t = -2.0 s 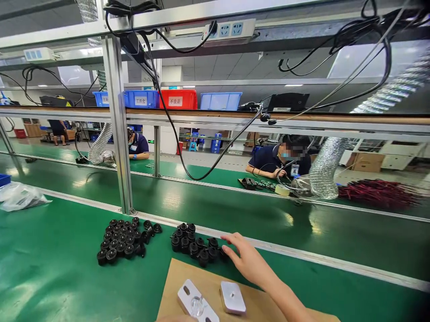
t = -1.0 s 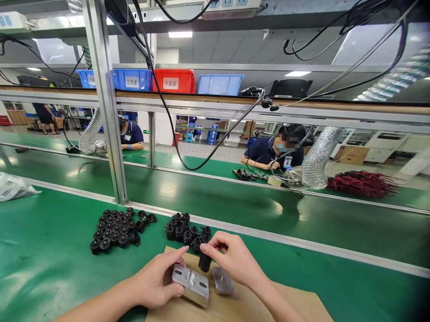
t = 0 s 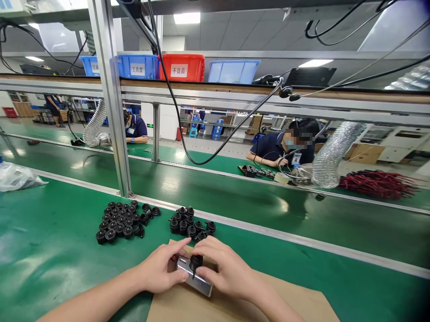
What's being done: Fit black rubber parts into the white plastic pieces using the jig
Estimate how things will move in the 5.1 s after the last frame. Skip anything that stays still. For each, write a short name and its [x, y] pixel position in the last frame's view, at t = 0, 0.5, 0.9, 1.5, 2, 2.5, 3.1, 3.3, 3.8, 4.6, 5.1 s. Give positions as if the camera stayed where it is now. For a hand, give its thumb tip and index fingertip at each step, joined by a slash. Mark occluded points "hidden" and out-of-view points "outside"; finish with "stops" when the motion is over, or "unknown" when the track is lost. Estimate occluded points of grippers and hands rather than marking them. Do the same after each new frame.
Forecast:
slotted metal jig base: [194, 276] [195, 278] [193, 279] [190, 279] [189, 279] [188, 279] [188, 272] [188, 268] [190, 266] [188, 267] [184, 262]
square metal jig cap: [227, 278] [227, 278] [228, 278] [205, 267] [199, 272] [200, 277] [197, 276] [194, 272] [197, 271] [197, 268] [194, 261]
black rubber part: [196, 263] [196, 268] [195, 275] hidden hidden hidden hidden hidden hidden hidden hidden
left hand: [185, 278]/[195, 240] [184, 287]/[195, 244] [181, 301]/[194, 249] [188, 305]/[195, 244] [194, 301]/[197, 245] [193, 303]/[193, 237] [195, 293]/[186, 230] [193, 278]/[185, 231] [191, 278]/[189, 232] [190, 282]/[189, 234] [193, 282]/[190, 232]
right hand: [204, 272]/[188, 259] [238, 294]/[216, 272] [240, 301]/[225, 273] [205, 280]/[212, 268] [198, 280]/[203, 270] [202, 296]/[185, 259] [195, 276]/[185, 259] [192, 273]/[189, 258] [192, 283]/[184, 266] [195, 270]/[189, 259] [193, 265]/[189, 254]

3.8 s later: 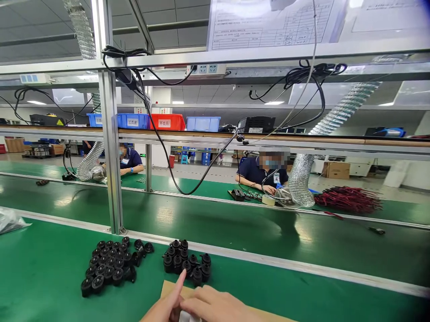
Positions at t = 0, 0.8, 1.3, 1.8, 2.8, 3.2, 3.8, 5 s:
slotted metal jig base: [189, 318] [186, 319] [183, 313] [182, 318] outside [177, 321] outside [189, 317]
square metal jig cap: [196, 318] [196, 316] [193, 308] [192, 315] outside [189, 319] outside [210, 290]
left hand: outside/[185, 270] outside/[186, 272] outside/[187, 270] outside/[180, 264] outside/[187, 274] outside/[178, 264] outside/[186, 274] outside/[181, 265]
right hand: outside/[181, 314] [195, 320]/[187, 305] [192, 314]/[187, 300] [189, 321]/[179, 316] outside outside/[180, 309] outside [211, 318]/[197, 280]

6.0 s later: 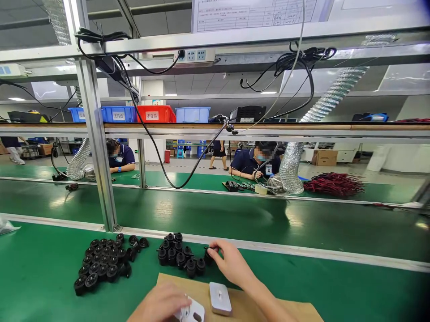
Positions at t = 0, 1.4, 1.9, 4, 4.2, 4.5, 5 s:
slotted metal jig base: hidden [187, 309] [187, 309] hidden [178, 305] [182, 307] [184, 310]
square metal jig cap: [220, 298] hidden hidden [192, 294] [190, 295] [193, 302] [192, 308]
black rubber part: [209, 256] [187, 292] [185, 290] hidden hidden hidden hidden
right hand: [210, 248]/[210, 251] [188, 284]/[191, 288] [195, 305]/[185, 286] outside/[181, 293] outside/[186, 291] outside/[178, 288] outside/[174, 288]

